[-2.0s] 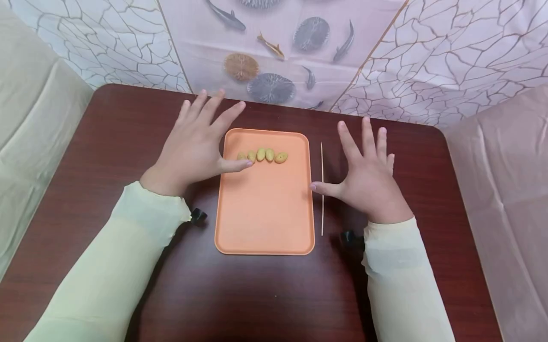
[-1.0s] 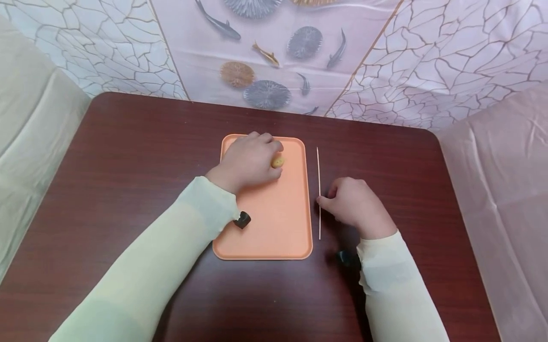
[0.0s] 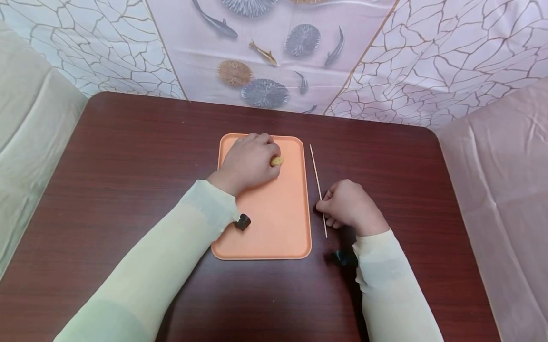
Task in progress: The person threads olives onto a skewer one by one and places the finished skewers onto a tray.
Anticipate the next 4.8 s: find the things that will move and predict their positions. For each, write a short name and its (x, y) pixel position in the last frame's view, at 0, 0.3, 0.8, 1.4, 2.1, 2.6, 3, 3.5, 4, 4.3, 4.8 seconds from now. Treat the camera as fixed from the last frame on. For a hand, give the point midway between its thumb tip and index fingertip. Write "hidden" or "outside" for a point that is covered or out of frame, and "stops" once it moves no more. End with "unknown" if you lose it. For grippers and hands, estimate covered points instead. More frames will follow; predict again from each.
thin wooden skewer: (319, 191) (320, 188) (312, 166) (285, 164) (282, 167) stops
green olive: (277, 161) (279, 155) (272, 152) (248, 143) (239, 137) (240, 139) (239, 138) (244, 141) (252, 146) (258, 151) (267, 158)
left hand: (278, 163) (285, 156) (279, 155) (259, 144) (246, 140) (249, 137) (247, 139) (252, 141) (260, 148) (265, 152) (275, 159)
right hand: (329, 208) (330, 207) (323, 191) (311, 184) (310, 184) (308, 182) (308, 184) stops

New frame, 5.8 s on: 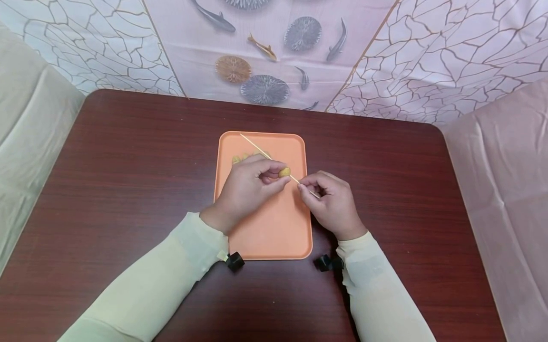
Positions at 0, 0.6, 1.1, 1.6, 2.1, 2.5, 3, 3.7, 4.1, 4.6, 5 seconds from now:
green olive: (284, 172) (291, 178) (295, 175) (297, 174) (297, 175) (293, 179) stops
green olive: (236, 160) (236, 160) (236, 160) (236, 160) (235, 160) (231, 140) (230, 137) (232, 138) (234, 137) (238, 139) (242, 142)
left hand: (292, 174) (298, 181) (293, 172) (246, 159) (243, 162) (241, 141) (241, 138) (242, 138) (243, 137) (247, 139) (250, 142)

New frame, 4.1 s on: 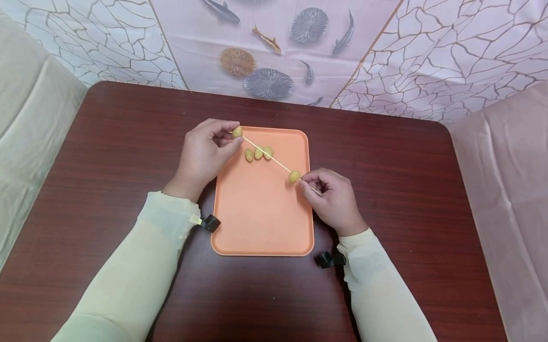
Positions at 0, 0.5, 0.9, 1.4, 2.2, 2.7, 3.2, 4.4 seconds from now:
green olive: (237, 132) (241, 134) (245, 137) (252, 141) (266, 152) (273, 157) (280, 164) (285, 165)
left hand: (246, 132) (250, 134) (253, 137) (261, 144) (274, 154) (281, 160) (288, 166) (291, 166)

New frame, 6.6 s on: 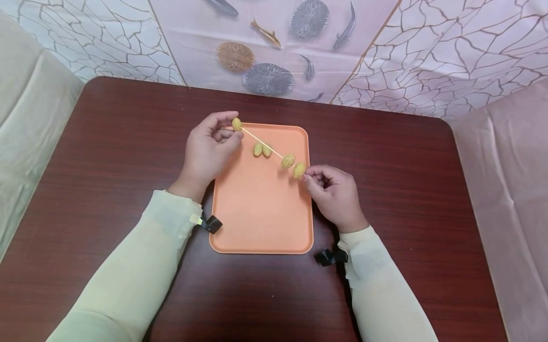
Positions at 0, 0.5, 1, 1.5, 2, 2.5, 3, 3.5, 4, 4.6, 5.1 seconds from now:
green olive: (236, 124) (238, 125) (239, 128) (245, 134) (253, 139) (262, 146) (268, 151) (273, 155) (274, 155) (278, 152) (279, 151)
left hand: (246, 125) (247, 124) (248, 128) (253, 135) (261, 141) (270, 146) (276, 153) (281, 157) (281, 158) (267, 147) (267, 151)

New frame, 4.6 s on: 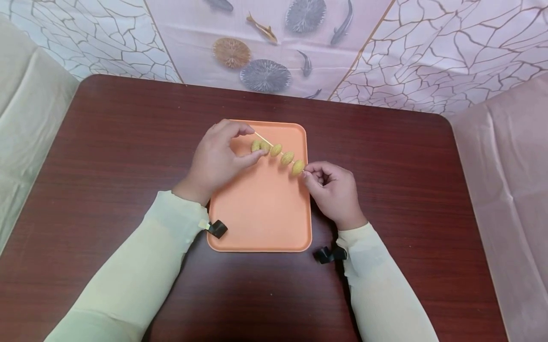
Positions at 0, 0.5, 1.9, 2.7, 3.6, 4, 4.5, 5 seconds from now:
green olive: (256, 145) (256, 145) (234, 126) (235, 123) (234, 123) (236, 125) (238, 127) (241, 130)
left hand: (264, 145) (265, 148) (244, 124) (242, 123) (242, 123) (244, 126) (246, 127) (249, 130)

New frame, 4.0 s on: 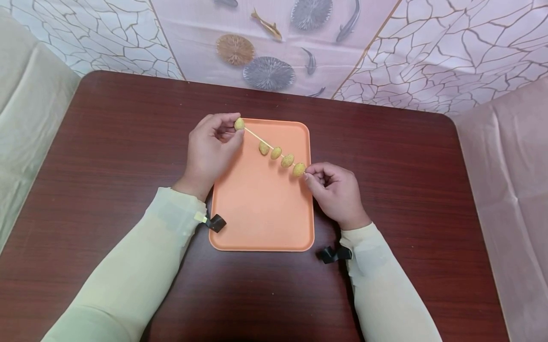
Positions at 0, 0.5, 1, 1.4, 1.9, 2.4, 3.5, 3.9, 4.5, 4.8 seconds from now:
thin wooden skewer: (282, 155) (280, 156) (280, 156) (280, 156) (281, 156) (280, 156) (280, 157) (280, 157) (289, 150) (292, 148)
green olive: (287, 161) (286, 162) (286, 162) (286, 161) (286, 162) (286, 161) (285, 162) (285, 162) (293, 155) (296, 153)
green olive: (276, 152) (275, 153) (275, 153) (274, 153) (275, 152) (275, 153) (274, 153) (274, 153) (283, 145) (286, 144)
green olive: (239, 123) (241, 125) (244, 128) (246, 130) (251, 133) (255, 137) (264, 145) (265, 145) (274, 138) (276, 136)
left hand: (247, 124) (250, 126) (252, 128) (254, 130) (259, 133) (263, 137) (273, 147) stops

